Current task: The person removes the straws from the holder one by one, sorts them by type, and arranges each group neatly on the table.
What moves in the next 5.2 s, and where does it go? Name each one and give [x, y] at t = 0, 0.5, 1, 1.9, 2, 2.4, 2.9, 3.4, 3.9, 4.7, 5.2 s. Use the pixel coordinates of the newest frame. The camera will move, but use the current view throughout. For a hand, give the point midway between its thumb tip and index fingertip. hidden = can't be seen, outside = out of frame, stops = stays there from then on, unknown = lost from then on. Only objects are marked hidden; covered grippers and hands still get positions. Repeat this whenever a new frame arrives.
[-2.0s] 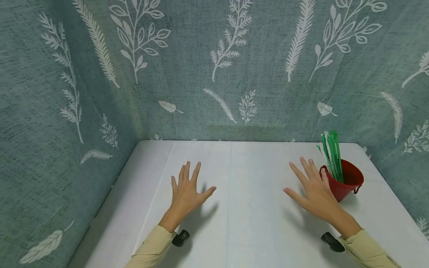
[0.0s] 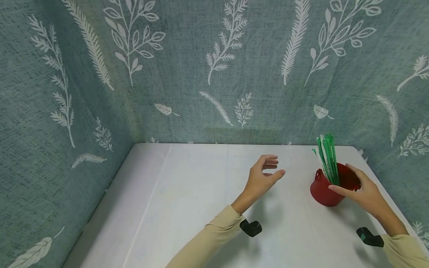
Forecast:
white paper-wrapped straw: [324, 164] [324, 164] [324, 164] [323, 163] [322, 160] [319, 153] [312, 141] [305, 146] [307, 161] [303, 174] [304, 183]
left hand: [275, 163] [294, 161] [309, 159] [314, 149] [313, 146] [308, 136] [298, 123] [290, 123] [293, 134] [293, 148] [292, 157]

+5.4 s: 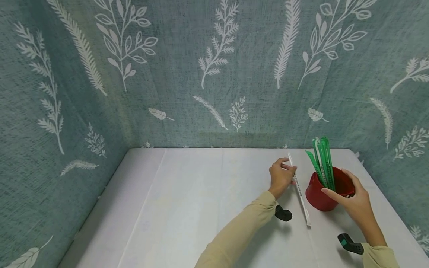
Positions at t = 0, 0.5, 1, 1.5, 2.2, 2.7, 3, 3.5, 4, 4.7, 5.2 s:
white paper-wrapped straw: [299, 190] [296, 193] [296, 195] stops
left hand: [286, 162] [284, 168] [284, 173] [284, 174] [284, 169] [285, 160] [287, 156] [293, 149] [302, 146] [312, 146] [315, 148]

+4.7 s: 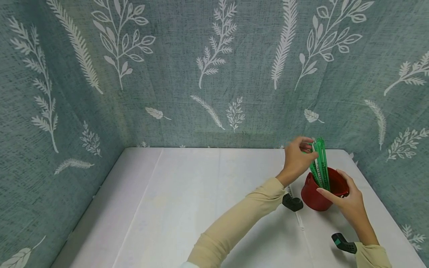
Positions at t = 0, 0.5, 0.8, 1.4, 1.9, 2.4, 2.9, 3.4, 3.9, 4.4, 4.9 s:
white paper-wrapped straw: hidden hidden hidden [323, 171] [322, 164] [321, 155] [319, 149] [315, 149] [306, 154] [299, 161] [294, 168]
left hand: [308, 146] [311, 149] [310, 150] [316, 157] [315, 149] [311, 135] [305, 125] [296, 119] [287, 123] [285, 129] [280, 137]

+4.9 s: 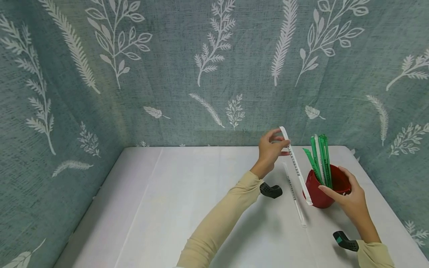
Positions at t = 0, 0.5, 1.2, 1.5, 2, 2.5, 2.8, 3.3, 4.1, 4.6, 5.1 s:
white paper-wrapped straw: [296, 166] [293, 172] [291, 181] [290, 184] [290, 189] [288, 193] [288, 193] [287, 194] [289, 198] stops
left hand: [280, 135] [278, 142] [276, 151] [275, 155] [275, 161] [275, 167] [275, 167] [276, 170] [279, 159] [285, 148] [292, 139]

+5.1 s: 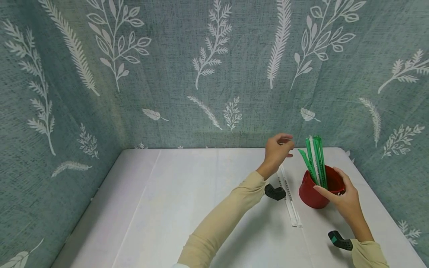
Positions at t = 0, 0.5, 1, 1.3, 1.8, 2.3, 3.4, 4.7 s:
white paper-wrapped straw: [316, 163] [316, 163] [316, 163] [316, 163] [316, 163] [322, 165] [326, 166] [317, 150]
left hand: [287, 140] [297, 136] [306, 146] [310, 151] [310, 144] [317, 147] [321, 161] [308, 132]

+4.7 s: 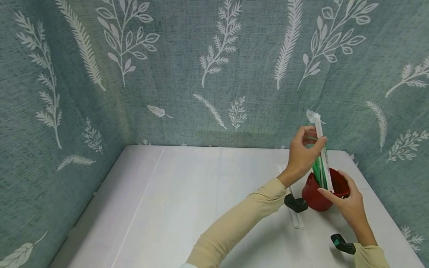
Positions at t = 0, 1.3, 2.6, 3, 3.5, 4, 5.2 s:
white paper-wrapped straw: [324, 153] [297, 163] [287, 179] [284, 181] [281, 185] [280, 189] [281, 195]
left hand: [315, 134] [290, 137] [279, 154] [276, 157] [273, 161] [272, 167] [273, 174]

